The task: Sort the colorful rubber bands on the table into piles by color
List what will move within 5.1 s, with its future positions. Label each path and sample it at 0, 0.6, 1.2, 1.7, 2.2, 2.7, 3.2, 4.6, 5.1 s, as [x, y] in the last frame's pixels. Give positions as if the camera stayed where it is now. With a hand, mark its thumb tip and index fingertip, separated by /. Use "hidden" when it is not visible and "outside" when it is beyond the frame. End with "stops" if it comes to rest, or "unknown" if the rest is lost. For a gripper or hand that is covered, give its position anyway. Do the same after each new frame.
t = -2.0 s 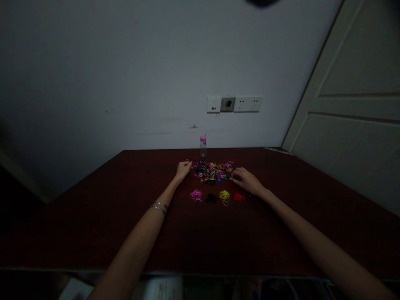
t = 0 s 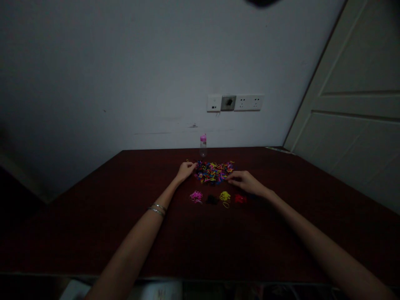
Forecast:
red rubber band: hidden hidden hidden hidden hidden [243, 174] [246, 176] [241, 193] [241, 194]
blue rubber band: hidden hidden hidden [200, 171] [211, 175] [249, 187] hidden hidden hidden
left hand: [196, 165]/[195, 170] [200, 176]/[200, 175] [198, 173]/[197, 174] [201, 171]/[197, 172] [214, 176]/[209, 177] [250, 185]/[245, 186] [229, 169]/[224, 176] [192, 160]/[194, 166] [193, 160]/[194, 166]
right hand: [229, 181]/[226, 182] [233, 180]/[228, 172] [236, 179]/[234, 180] [237, 177]/[234, 177] [237, 176]/[235, 176] [243, 171]/[240, 172] [247, 175]/[246, 175] [243, 193]/[241, 192] [244, 194]/[241, 193]

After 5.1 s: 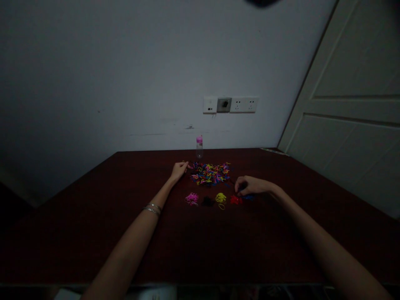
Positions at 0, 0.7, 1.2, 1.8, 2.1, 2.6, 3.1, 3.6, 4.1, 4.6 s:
blue rubber band: hidden hidden hidden [228, 184] [227, 185] [242, 187] hidden hidden hidden hidden
left hand: [189, 162]/[190, 168] [188, 162]/[191, 168] [189, 163]/[191, 168] [189, 163]/[191, 169] [189, 162]/[191, 168] [189, 163]/[191, 169] [191, 166]/[191, 171] [189, 178]/[190, 178] stops
right hand: [239, 195]/[237, 194] [243, 195]/[238, 195] [240, 193]/[239, 194] [229, 186]/[230, 184] [228, 186]/[229, 187] [244, 186]/[244, 188] [242, 184]/[242, 186] [241, 180]/[240, 182] stops

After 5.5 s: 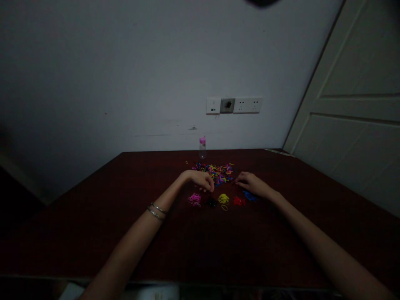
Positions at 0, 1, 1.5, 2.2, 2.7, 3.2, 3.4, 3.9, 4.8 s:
black rubber band: hidden hidden hidden hidden [209, 186] [214, 185] [211, 193] hidden hidden
left hand: [211, 193]/[212, 194] [202, 187]/[204, 186] [201, 186]/[203, 187] [205, 174]/[207, 176] [195, 171]/[196, 173] [196, 170]/[195, 173] [195, 170]/[195, 173] [200, 174]/[200, 175] [209, 181]/[211, 183]
right hand: [238, 184]/[235, 185] [218, 195]/[214, 195] [232, 181]/[229, 181] [226, 186]/[221, 185] [214, 188]/[210, 188] [218, 186]/[213, 187] [216, 193]/[211, 193] [222, 186]/[218, 187] [226, 179]/[224, 181]

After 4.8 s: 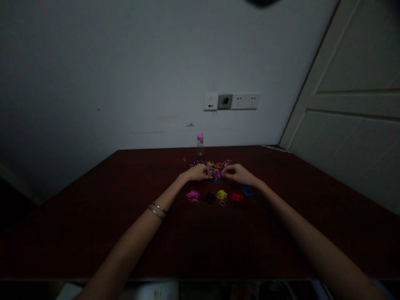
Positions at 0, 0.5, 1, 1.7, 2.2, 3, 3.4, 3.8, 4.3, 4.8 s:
yellow rubber band: [211, 178] [222, 191] hidden hidden hidden hidden hidden hidden hidden hidden
black rubber band: hidden hidden hidden [225, 173] [207, 192] hidden hidden hidden hidden hidden
black rubber band: hidden hidden hidden hidden hidden [201, 182] [200, 179] [207, 190] hidden hidden
left hand: [207, 178]/[209, 180] [222, 192]/[223, 192] [196, 160]/[197, 166] [193, 163]/[195, 167] [196, 165]/[195, 170] [200, 183]/[200, 180] [197, 179]/[199, 181] [204, 189]/[206, 189] [208, 180]/[204, 182] [187, 158]/[187, 164]
right hand: [224, 175]/[222, 177] [229, 174]/[225, 173] [229, 178]/[224, 176] [228, 174]/[224, 173] [213, 192]/[207, 192] [232, 173]/[228, 173] [233, 173]/[230, 173] [234, 172]/[231, 173] [232, 176]/[230, 174] [231, 174]/[230, 176]

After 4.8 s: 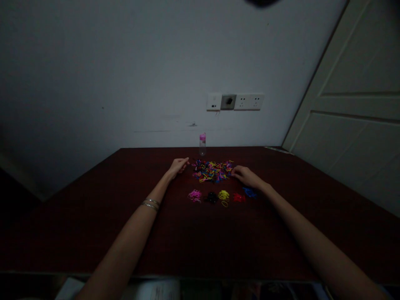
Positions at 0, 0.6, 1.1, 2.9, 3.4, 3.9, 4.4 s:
left hand: [189, 158]/[189, 164] [189, 159]/[189, 165] [189, 160]/[189, 166] [180, 158]/[182, 163] [185, 161]/[186, 166] [188, 163]/[188, 167] [193, 174]/[194, 174]
right hand: [233, 175]/[232, 176] [237, 173]/[234, 173] [239, 171]/[233, 172] [231, 164]/[228, 164] [243, 165]/[241, 166] stops

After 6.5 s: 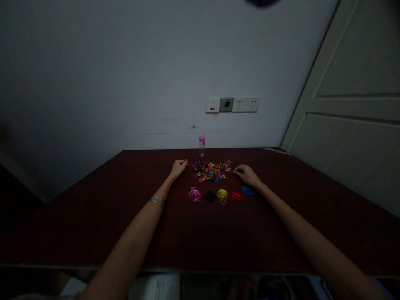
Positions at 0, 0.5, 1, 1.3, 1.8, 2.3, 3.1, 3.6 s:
blue rubber band: [234, 172] [235, 172] [242, 182] [244, 186] hidden hidden hidden hidden
left hand: [188, 161]/[189, 166] [187, 162]/[188, 167] [186, 161]/[187, 166] [186, 161]/[187, 166] [187, 162]/[188, 166] [188, 163]/[189, 167] [188, 164]/[189, 167] [191, 169]/[192, 170]
right hand: [235, 172]/[234, 173] [236, 170]/[235, 171] [242, 180]/[242, 181] [246, 185]/[245, 185] [238, 169]/[236, 168] [237, 170]/[233, 169] [241, 171]/[238, 168] [243, 170]/[239, 166]

